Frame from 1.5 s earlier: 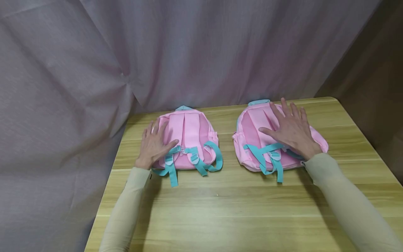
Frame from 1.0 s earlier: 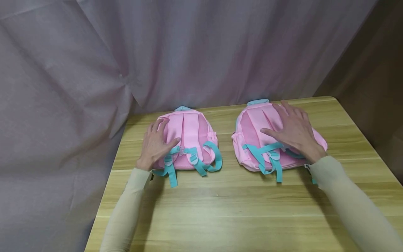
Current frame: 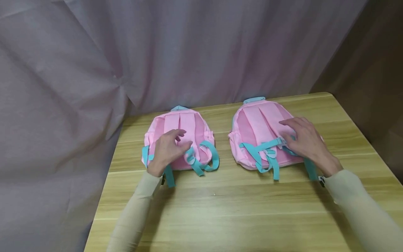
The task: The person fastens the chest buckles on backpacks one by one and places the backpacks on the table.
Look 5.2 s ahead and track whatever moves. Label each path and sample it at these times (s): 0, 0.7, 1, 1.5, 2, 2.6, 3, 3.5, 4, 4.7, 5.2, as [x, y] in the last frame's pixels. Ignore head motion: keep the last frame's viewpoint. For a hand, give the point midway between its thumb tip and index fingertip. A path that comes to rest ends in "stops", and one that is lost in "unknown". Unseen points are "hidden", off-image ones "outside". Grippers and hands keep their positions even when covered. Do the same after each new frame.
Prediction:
left hand: [195, 138] [213, 140] [223, 138] [247, 145] [268, 143] [282, 144] [286, 142] [284, 141] [280, 138] stops
right hand: [287, 129] [289, 136] [288, 138] [289, 141] [290, 142] [289, 142] [289, 142] [290, 141] [290, 138] stops

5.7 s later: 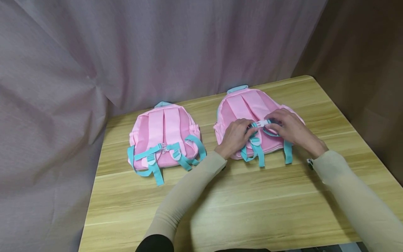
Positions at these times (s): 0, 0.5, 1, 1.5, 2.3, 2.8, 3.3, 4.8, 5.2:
left hand: [262, 126] [262, 126] [263, 126] [264, 126] [263, 127] [259, 126] [243, 131] [177, 136] [168, 142]
right hand: [271, 124] [271, 124] [270, 125] [270, 125] [270, 126] [261, 125] [249, 127] [206, 135] [197, 140]

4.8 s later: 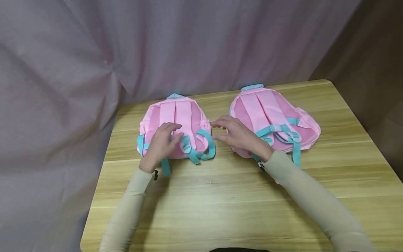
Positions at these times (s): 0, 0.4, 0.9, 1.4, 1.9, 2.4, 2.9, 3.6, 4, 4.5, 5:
left hand: [189, 130] [179, 135] [180, 137] [179, 138] [177, 137] [177, 137] [175, 136] stops
right hand: [218, 131] [209, 136] [194, 139] [186, 140] [184, 140] [184, 142] [184, 140] [185, 134] stops

